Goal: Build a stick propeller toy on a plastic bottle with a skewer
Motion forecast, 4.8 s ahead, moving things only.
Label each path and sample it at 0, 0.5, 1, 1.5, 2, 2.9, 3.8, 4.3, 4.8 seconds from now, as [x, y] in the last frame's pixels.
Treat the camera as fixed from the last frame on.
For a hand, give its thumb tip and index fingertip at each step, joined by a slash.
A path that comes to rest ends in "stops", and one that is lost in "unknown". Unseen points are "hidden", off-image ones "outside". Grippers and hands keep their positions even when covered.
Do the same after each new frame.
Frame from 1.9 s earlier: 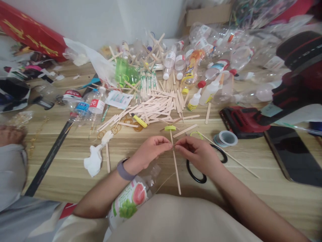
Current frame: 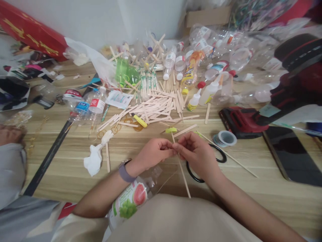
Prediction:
wooden stick with green bottle cap and propeller: [179, 158] [178, 158] [176, 158] [174, 156] stops
left hand: [179, 152]/[175, 155] [176, 151]/[176, 154] [173, 150]/[170, 153] [173, 149]/[171, 150] [170, 149]/[171, 150] [170, 150]/[171, 152] [169, 150]/[168, 151] [169, 153]/[168, 155] [169, 150]/[169, 152]
right hand: [172, 143]/[180, 146] [172, 141]/[181, 146] [170, 143]/[178, 149] [175, 142]/[174, 145] [176, 149]/[175, 153] [177, 149]/[176, 153] [174, 148]/[173, 153] [173, 153]/[172, 158] [175, 149]/[176, 156]

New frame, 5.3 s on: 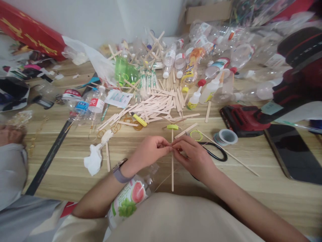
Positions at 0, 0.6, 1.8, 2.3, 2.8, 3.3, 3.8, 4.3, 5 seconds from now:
left hand: [172, 148]/[170, 152] [170, 148]/[171, 150] [169, 146]/[168, 151] [170, 148]/[169, 151] [172, 147]/[170, 149] [172, 146]/[171, 149] [172, 147]/[170, 150] [173, 143]/[171, 147] [173, 139]/[170, 146]
right hand: [175, 147]/[173, 154] [175, 147]/[173, 152] [175, 147]/[172, 150] [174, 145]/[171, 148] [174, 147]/[173, 150] [177, 146]/[174, 148] [183, 143]/[181, 146] [180, 145]/[180, 150] [176, 152]/[181, 156]

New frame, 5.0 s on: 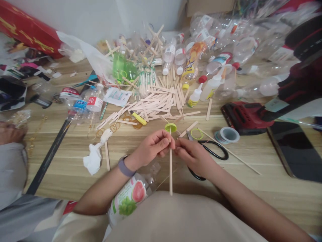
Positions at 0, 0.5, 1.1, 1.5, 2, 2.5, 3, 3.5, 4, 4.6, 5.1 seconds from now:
wooden stick with green bottle cap and propeller: [171, 153] [175, 154] [174, 156] [175, 153] [172, 154] [175, 147] [175, 151] [171, 148] [161, 134] [161, 129] [164, 137]
clear plastic bottle with guava and grape label: [131, 196] [131, 196] [131, 196] [131, 196] [131, 196] [131, 196] [131, 196] [131, 196] [131, 196] [139, 131] [145, 133]
left hand: [173, 139]/[170, 145] [173, 138]/[169, 145] [175, 146]/[171, 151] [174, 140]/[169, 142] [177, 143]/[171, 150] [177, 140]/[175, 143] [180, 148]/[179, 149] [178, 144]/[174, 147] [168, 128]/[165, 131] [171, 125]/[171, 127] [166, 133]/[166, 135]
right hand: [176, 151]/[181, 155] [180, 142]/[182, 147] [176, 146]/[180, 150] [177, 142]/[180, 147] [177, 143]/[181, 148] [173, 146]/[177, 152] [169, 149]/[173, 155] [170, 146]/[173, 153] [158, 170]/[149, 162] [173, 147]/[167, 141] [199, 108]/[200, 103]

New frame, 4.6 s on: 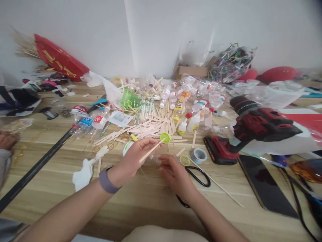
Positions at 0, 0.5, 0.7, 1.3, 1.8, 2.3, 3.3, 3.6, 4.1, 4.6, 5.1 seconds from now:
wooden stick with green bottle cap and propeller: [153, 149] [155, 157] [156, 159] [163, 164] [169, 171] [170, 174] [171, 178] [172, 178] [172, 178] [169, 176] [169, 176]
small white glue bottle with yellow label: [182, 128] [182, 128] [182, 128] [179, 158] [180, 162] [182, 161] [182, 163] [183, 162] [183, 162] [184, 164] [181, 168]
left hand: [161, 146]/[161, 147] [158, 153]/[157, 156] [159, 155]/[158, 158] [164, 158]/[164, 163] [171, 165]/[170, 170] [176, 171]/[173, 177] [170, 175]/[171, 181] [169, 173]/[171, 180] [173, 174]/[172, 183] [171, 169]/[169, 177] [171, 169]/[170, 176]
right hand: [162, 169]/[158, 162] [186, 137]/[186, 133] [181, 129]/[183, 125] [171, 159]/[175, 159] [170, 164]/[174, 161] [171, 166]/[176, 163] [171, 167]/[175, 165] [171, 167]/[176, 164] [171, 167]/[176, 164] [175, 167]/[176, 165] [174, 170]/[175, 168]

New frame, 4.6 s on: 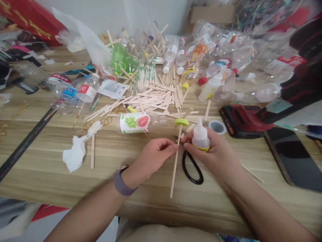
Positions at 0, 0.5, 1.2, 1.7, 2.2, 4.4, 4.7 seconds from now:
wooden stick with green bottle cap and propeller: [177, 153] [178, 153] [178, 154] [181, 158] [181, 152] [165, 144] [170, 146]
small white glue bottle with yellow label: [201, 139] [195, 144] [194, 145] [199, 144] [194, 142] [182, 146] [182, 146]
left hand: [181, 145]/[177, 154] [181, 145]/[178, 153] [182, 146]/[178, 153] [184, 149]/[179, 151] [182, 144]/[180, 146] [174, 139]/[169, 141] [177, 140]/[173, 143]
right hand: [185, 143]/[187, 141] [184, 146]/[185, 144] [182, 147]/[184, 146] [183, 148]/[187, 147] [179, 149]/[183, 146] unknown

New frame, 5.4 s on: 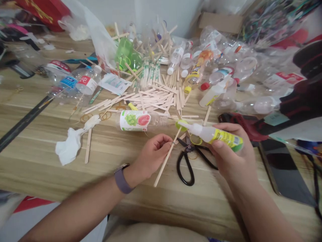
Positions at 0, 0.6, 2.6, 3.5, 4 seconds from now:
wooden stick with green bottle cap and propeller: [170, 149] [178, 155] [180, 159] [181, 160] [181, 163]
small white glue bottle with yellow label: [201, 147] [230, 144] [227, 155] [227, 158] hidden
left hand: [175, 143]/[173, 147] [177, 150]/[178, 153] [180, 153]/[180, 159] stops

